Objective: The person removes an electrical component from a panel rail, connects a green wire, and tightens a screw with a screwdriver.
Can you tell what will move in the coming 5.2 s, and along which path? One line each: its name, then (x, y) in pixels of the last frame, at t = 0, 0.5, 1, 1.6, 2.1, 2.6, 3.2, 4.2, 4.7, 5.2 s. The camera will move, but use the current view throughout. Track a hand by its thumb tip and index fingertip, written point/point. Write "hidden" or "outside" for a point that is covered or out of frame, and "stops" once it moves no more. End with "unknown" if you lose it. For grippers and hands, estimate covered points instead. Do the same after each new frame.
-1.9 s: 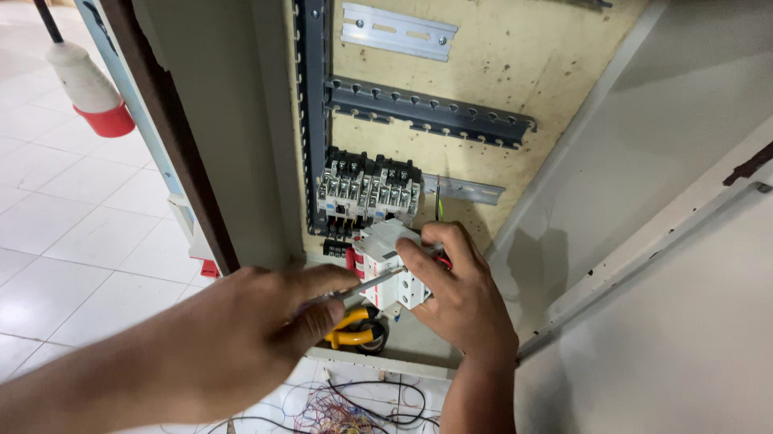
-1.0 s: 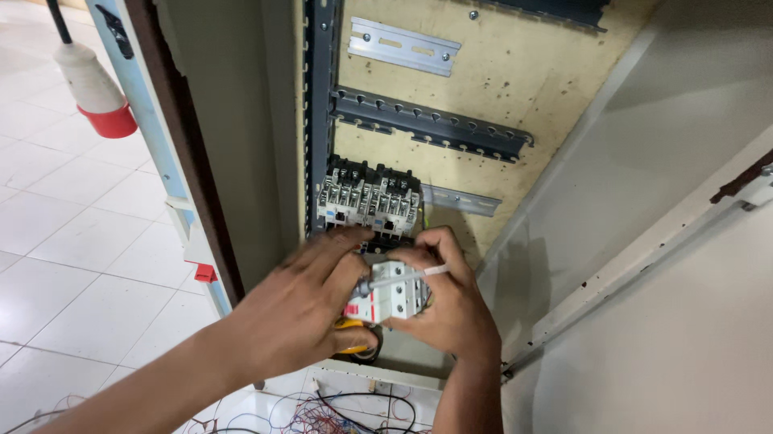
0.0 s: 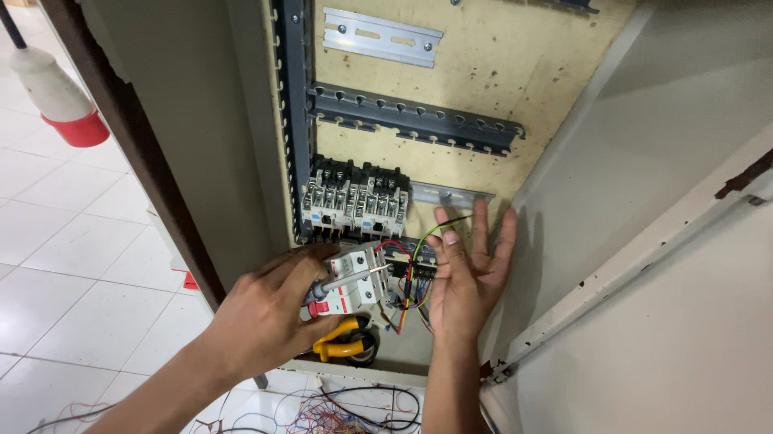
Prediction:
white circuit breaker with red switches: (348, 282) (342, 276) (340, 275) (344, 276) (348, 271) (354, 269) (355, 263) (360, 283) (387, 268) (388, 271)
clear-handled tester screwdriver: (338, 282) (332, 275) (318, 274) (268, 299) (282, 296) (296, 293) (299, 288) (302, 271) (318, 285) (335, 277)
bundle of red, black and green wires: (411, 275) (394, 279) (384, 276) (395, 272) (395, 271) (398, 268) (395, 260) (418, 288) (442, 271) (443, 275)
left hand: (340, 312)/(322, 280) (334, 308)/(314, 278) (344, 309)/(307, 280) (324, 298)/(282, 300) (329, 295)/(294, 292) (338, 293)/(301, 288) (336, 288)/(305, 286) (348, 323)/(308, 295) (296, 306)/(275, 294) (322, 301)/(292, 297)
right hand: (450, 239)/(510, 212) (416, 239)/(459, 204) (390, 258)/(386, 256) (406, 280)/(403, 277) (401, 276)/(398, 284) (408, 270)/(400, 287) (403, 260)/(396, 284) (362, 351)/(394, 238) (389, 306)/(419, 238) (388, 305)/(417, 238)

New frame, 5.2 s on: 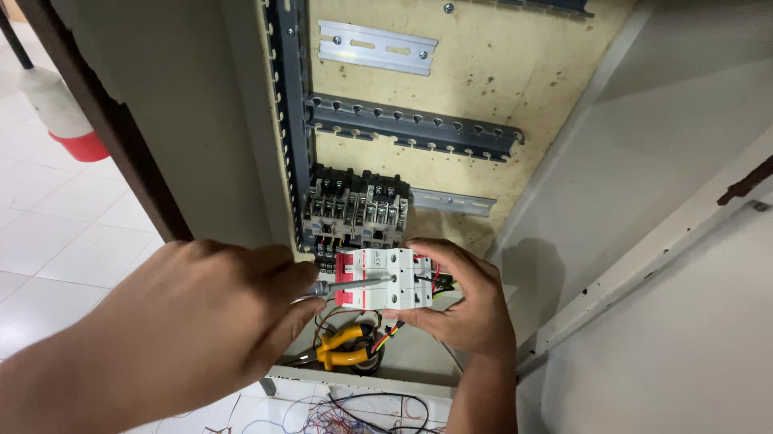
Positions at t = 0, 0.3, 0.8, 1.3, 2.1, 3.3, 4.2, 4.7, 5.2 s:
white circuit breaker with red switches: (384, 278) (385, 277) (351, 275) (352, 261) (350, 257) (393, 256) (385, 261) (381, 259) (386, 238)
clear-handled tester screwdriver: (329, 287) (263, 287) (289, 254) (282, 249) (288, 249) (343, 294) (359, 299) (336, 297) (342, 272)
bundle of red, black and green wires: (440, 282) (442, 281) (411, 286) (403, 277) (398, 266) (395, 308) (387, 310) (391, 314) (401, 295)
left hand: (315, 311)/(285, 307) (291, 290)/(274, 309) (343, 313)/(334, 248) (342, 296)/(313, 264) (342, 289)/(339, 226) (308, 319)/(289, 295) (336, 330)/(305, 345) (309, 316)/(309, 302) (292, 298)/(311, 272)
right hand: (384, 313)/(412, 245) (386, 312)/(413, 245) (389, 315)/(405, 274) (409, 283)/(405, 281) (394, 281)/(392, 279) (395, 286)/(419, 226) (402, 292)/(410, 233) (380, 289)/(396, 235) (386, 268)/(403, 207)

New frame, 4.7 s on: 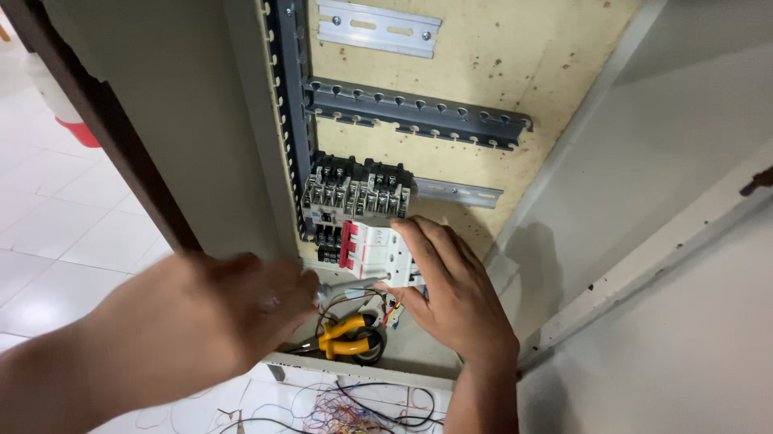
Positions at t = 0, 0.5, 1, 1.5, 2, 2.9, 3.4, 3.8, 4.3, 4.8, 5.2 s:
white circuit breaker with red switches: (379, 252) (384, 230) (370, 179) stops
clear-handled tester screwdriver: (329, 291) (333, 266) (307, 211) (302, 223) (309, 222) (320, 214) (326, 230) (318, 239) (322, 225) (317, 226) (331, 226)
bundle of red, black and green wires: (389, 309) (398, 290) (387, 252) (389, 251) (388, 248) (394, 249) (396, 247) (396, 246) stops
left hand: (300, 309)/(300, 295) (280, 292)/(300, 265) (286, 211)/(240, 252) (281, 206)/(308, 227) (288, 248)/(326, 209) (220, 237)/(331, 202) (300, 246)/(345, 214) (298, 268)/(346, 213) (250, 233)/(328, 207) (237, 236)/(338, 210) (313, 253)/(347, 210)
right hand: (379, 282)/(395, 227) (384, 261)/(402, 198) (368, 208)/(376, 146) (367, 214)/(369, 146) (369, 215)/(365, 147) (369, 218)/(360, 155) (378, 215)/(368, 154) (370, 216)/(365, 153) (374, 214)/(368, 152) (378, 220)/(372, 156) (372, 216)/(368, 153)

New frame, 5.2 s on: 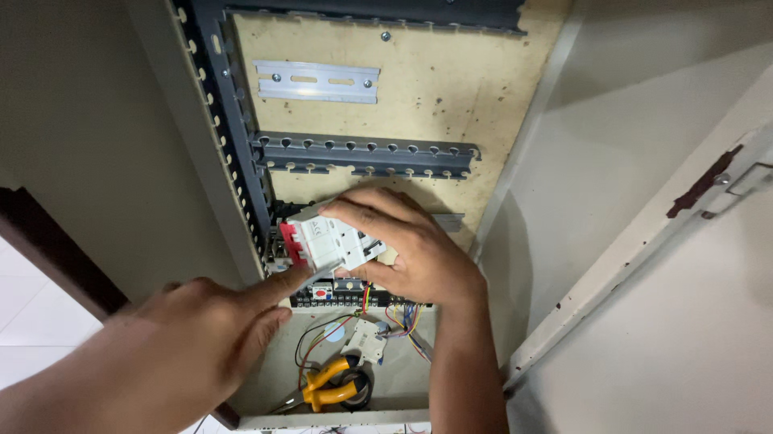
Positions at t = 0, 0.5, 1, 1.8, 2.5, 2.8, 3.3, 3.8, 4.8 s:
white circuit breaker with red switches: (330, 241) (324, 243) (321, 281) (353, 314) (344, 313) (344, 306) (353, 302) (349, 302) (345, 323)
clear-handled tester screwdriver: (296, 285) (263, 302) (267, 296) (303, 322) (278, 334) (277, 337) (290, 352) (294, 355) (290, 348)
bundle of red, black and green wires: (366, 293) (342, 299) (366, 282) (349, 349) (351, 325) (365, 321) (372, 318) (372, 311) (398, 349)
left hand: (280, 318)/(311, 264) (247, 304)/(223, 316) (299, 313)/(278, 299) (336, 348)/(337, 287) (318, 343)/(287, 333) (322, 338)/(289, 331) (327, 342)/(300, 346) (323, 332)/(298, 341) (269, 366)/(246, 335)
right hand: (336, 271)/(323, 210) (335, 274)/(339, 217) (351, 318)/(353, 248) (372, 346)/(401, 407) (355, 336)/(351, 338) (378, 335)/(380, 359) (383, 334)/(390, 368) (381, 337)/(374, 369) (349, 360)/(367, 287)

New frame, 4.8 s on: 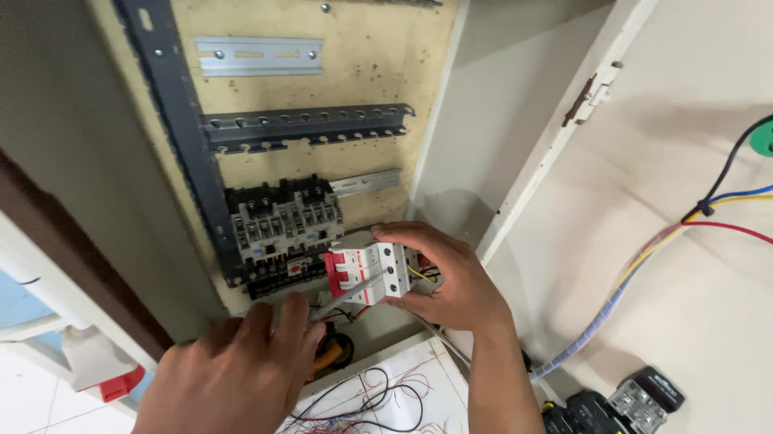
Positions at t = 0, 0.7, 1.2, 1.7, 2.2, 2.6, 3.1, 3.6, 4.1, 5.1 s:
white circuit breaker with red switches: (368, 270) (361, 287) (365, 289) (375, 283) (383, 282) (381, 286) (389, 294) (391, 306) (395, 312) (392, 316)
clear-handled tester screwdriver: (332, 304) (338, 324) (346, 324) (345, 343) (350, 341) (346, 353) (349, 369) (370, 356) (370, 352) (354, 383)
bundle of red, black and green wires: (419, 274) (413, 291) (418, 292) (428, 289) (438, 300) (438, 305) (447, 312) (447, 317) (453, 323) (453, 324)
left hand: (320, 324)/(286, 308) (298, 359)/(315, 307) (325, 377)/(334, 335) (315, 361)/(340, 352) (331, 385)/(364, 342) (305, 388)/(361, 367) (349, 398)/(374, 339) (332, 432)/(383, 340) (302, 429)/(373, 342) (370, 407)/(383, 338)
right hand: (380, 298)/(379, 235) (376, 312)/(371, 254) (382, 316)/(373, 258) (389, 312)/(384, 254) (399, 305)/(398, 262) (407, 303)/(397, 267) (404, 317)/(405, 275) (403, 332)/(399, 277) (410, 333)/(406, 288) (406, 339)/(405, 292)

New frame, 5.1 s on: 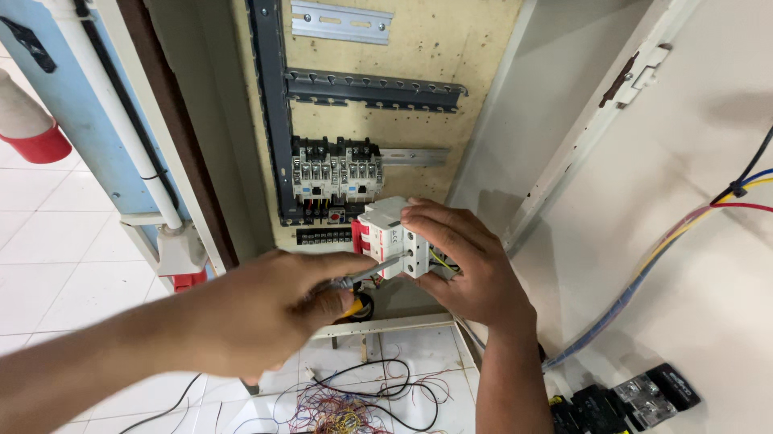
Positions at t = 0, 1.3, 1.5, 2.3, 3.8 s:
white circuit breaker with red switches: (391, 240) (396, 247) (351, 84) (385, 101) (336, 132)
clear-handled tester screwdriver: (347, 281) (357, 268) (328, 66) (391, 52) (320, 196)
bundle of red, black and green wires: (442, 260) (457, 253) (375, 37) (464, 155) (347, 69)
left hand: (352, 295)/(381, 260) (379, 273)/(357, 243) (367, 116)/(321, 103) (372, 142)/(363, 80) (356, 154)/(315, 175)
right hand: (400, 265)/(405, 220) (406, 270)/(423, 197) (476, 228)/(523, 182) (464, 169)/(439, 152) (378, 169)/(389, 107)

